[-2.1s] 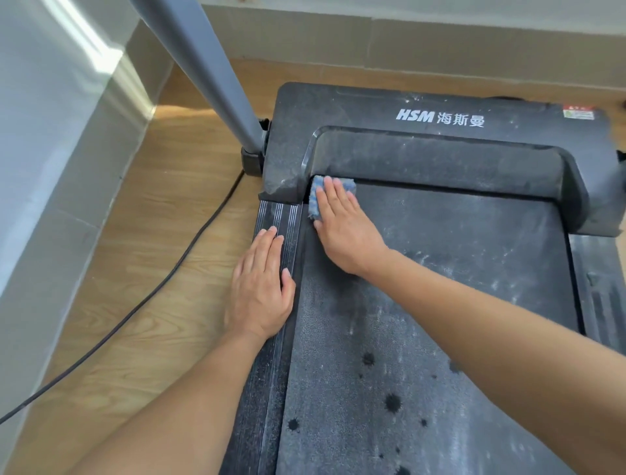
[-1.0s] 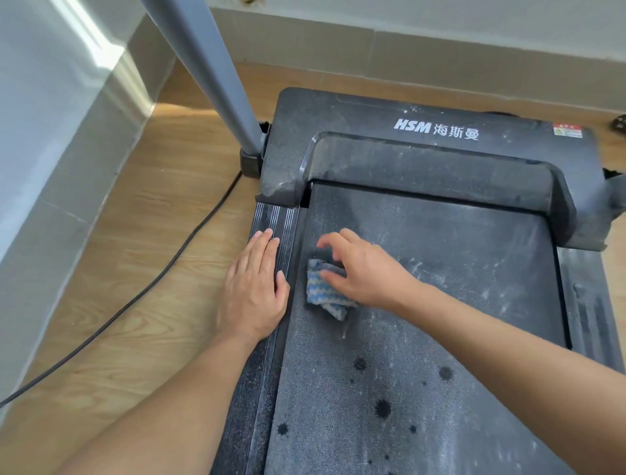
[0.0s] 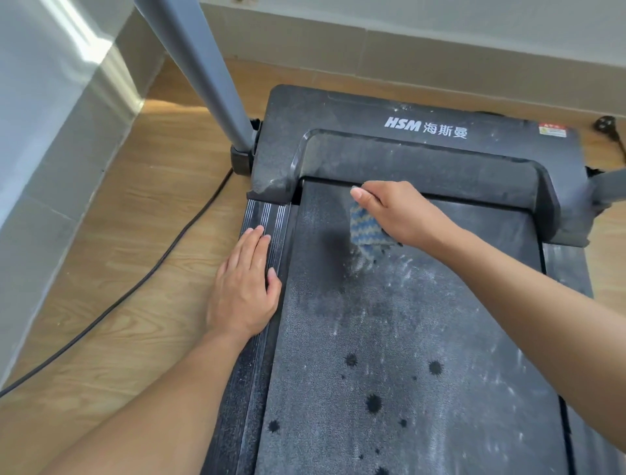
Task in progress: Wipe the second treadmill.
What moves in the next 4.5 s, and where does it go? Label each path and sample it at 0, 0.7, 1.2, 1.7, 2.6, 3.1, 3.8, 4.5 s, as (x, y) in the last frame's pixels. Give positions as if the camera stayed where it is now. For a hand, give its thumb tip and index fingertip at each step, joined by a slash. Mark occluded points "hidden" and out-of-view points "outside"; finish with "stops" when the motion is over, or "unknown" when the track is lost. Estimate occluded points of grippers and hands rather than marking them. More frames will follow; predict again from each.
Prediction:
blue and grey striped cloth: (370, 225) (347, 299) (348, 191) (387, 315) (405, 234) (417, 302) (447, 262) (471, 333)
left hand: (270, 268)/(263, 237) (269, 271)/(264, 238) (277, 269)/(273, 240) (274, 270)/(272, 242) (296, 275)/(275, 238) stops
right hand: (356, 187)/(383, 209) (331, 308)/(340, 308) (347, 196)/(347, 184) (383, 363)/(377, 316) (366, 275)/(395, 226) (380, 354)/(407, 296) (400, 298)/(436, 253) (461, 327)/(474, 304)

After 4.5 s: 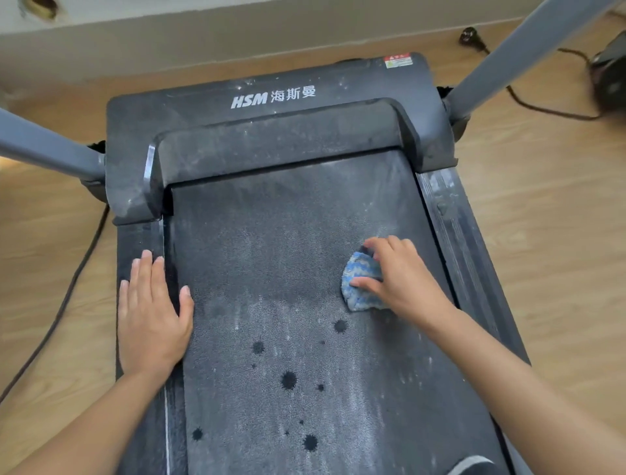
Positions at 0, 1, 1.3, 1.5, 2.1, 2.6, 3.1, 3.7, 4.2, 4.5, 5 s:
blue and grey striped cloth: (365, 282) (361, 173) (396, 274) (386, 249) (420, 270) (393, 178) (386, 169) (320, 176) (247, 199) (385, 170) (194, 207)
right hand: (354, 280)/(363, 254) (314, 203)/(348, 159) (362, 341)/(381, 274) (347, 297)/(373, 239) (389, 340)/(405, 269) (346, 208)/(389, 166) (345, 191)/(382, 152) (259, 169)/(322, 163) (221, 242)/(251, 190) (343, 181)/(397, 159) (160, 253)/(194, 202)

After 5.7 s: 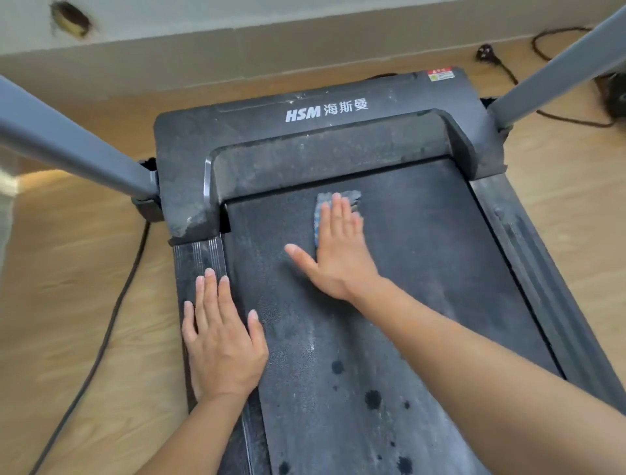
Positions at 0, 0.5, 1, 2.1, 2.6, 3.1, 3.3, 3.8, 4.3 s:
blue and grey striped cloth: (337, 215) (391, 225) (358, 218) (249, 241) (471, 233) (249, 277) (307, 271) (394, 272) (422, 271)
left hand: (248, 312)/(218, 280) (238, 339)/(212, 305) (241, 335)/(212, 304) (219, 363)/(207, 327) (223, 367)/(211, 328) (216, 365)/(209, 325) (217, 366)/(210, 327) (219, 366)/(210, 326) (216, 371)/(212, 328)
right hand: (292, 244)/(332, 204) (362, 262)/(385, 209) (316, 235)/(348, 199) (228, 272)/(234, 228) (446, 244)/(460, 212) (212, 314)/(232, 267) (290, 305)/(297, 256) (340, 287)/(380, 247) (391, 296)/(412, 249)

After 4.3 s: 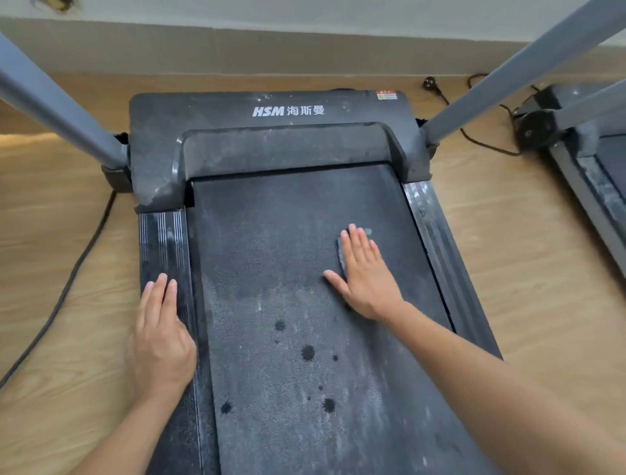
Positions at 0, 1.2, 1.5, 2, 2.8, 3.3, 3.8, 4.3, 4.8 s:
blue and grey striped cloth: (356, 250) (250, 310) (237, 300) (195, 334) (161, 346) (158, 358) (145, 347) (122, 367) (163, 369)
left hand: (171, 321)/(170, 286) (157, 343)/(170, 290) (187, 318)/(185, 266) (189, 325)/(187, 330) (181, 311)/(177, 304) (179, 305)/(130, 316) (176, 272)/(125, 290) (162, 277)/(136, 292) (144, 321)/(175, 318)
right hand: (329, 268)/(351, 233) (240, 307)/(252, 291) (233, 288)/(246, 294) (219, 318)/(244, 304) (160, 354)/(192, 357) (167, 373)/(177, 339) (143, 377)/(176, 379) (124, 389)/(128, 386) (173, 357)/(159, 346)

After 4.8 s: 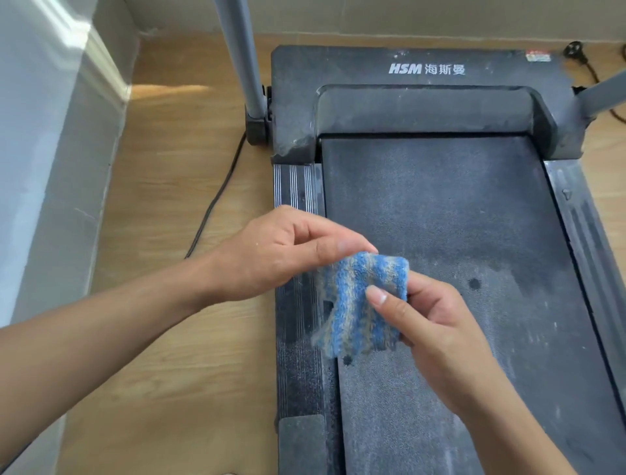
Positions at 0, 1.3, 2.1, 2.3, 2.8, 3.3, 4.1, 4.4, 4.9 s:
blue and grey striped cloth: (360, 302) (378, 301) (357, 253) (353, 251) (355, 271) (353, 235) (344, 222) (356, 317) (378, 351)
left hand: (353, 250)/(366, 256) (349, 278)/(367, 292) (294, 255)/(311, 231) (289, 283)/(304, 254) (262, 374)/(276, 333) (294, 258)/(273, 233) (294, 261)/(274, 234) (295, 260)/(275, 233) (309, 260)/(297, 230)
right hand: (373, 291)/(349, 280) (403, 291)/(403, 289) (372, 287)/(367, 278) (361, 266)/(353, 245) (337, 293)/(345, 252) (340, 250)/(348, 213) (329, 238)/(338, 201) (342, 337)/(344, 293) (354, 382)/(361, 333)

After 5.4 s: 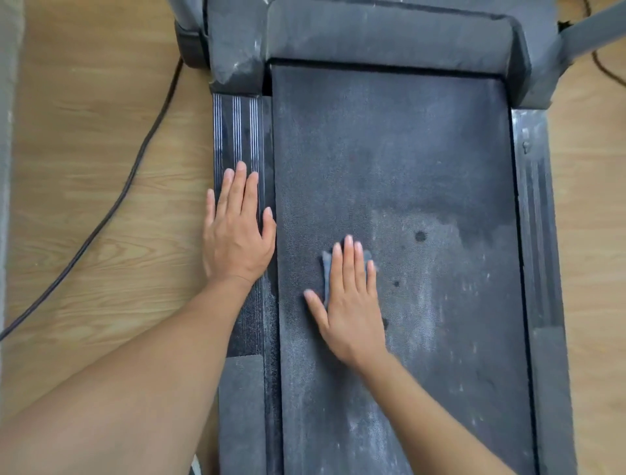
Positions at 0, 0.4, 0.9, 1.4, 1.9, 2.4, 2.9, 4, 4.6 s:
blue and grey striped cloth: (347, 273) (355, 159) (392, 230) (421, 301) (420, 183) (428, 195) (463, 294) (503, 317) (490, 255)
left hand: (263, 206)/(246, 169) (267, 205)/(258, 169) (297, 215)/(285, 175) (293, 214)/(289, 177) (294, 217)/(287, 181) (293, 215)/(288, 181) (292, 217)/(287, 180) (293, 217)/(290, 178) (289, 224)/(273, 183)
right hand: (311, 285)/(342, 245) (313, 166)/(354, 134) (351, 236)/(388, 204) (393, 337)/(412, 284) (381, 197)/(422, 162) (386, 206)/(426, 169) (420, 300)/(459, 265) (461, 328)/(493, 287) (452, 269)/(480, 228)

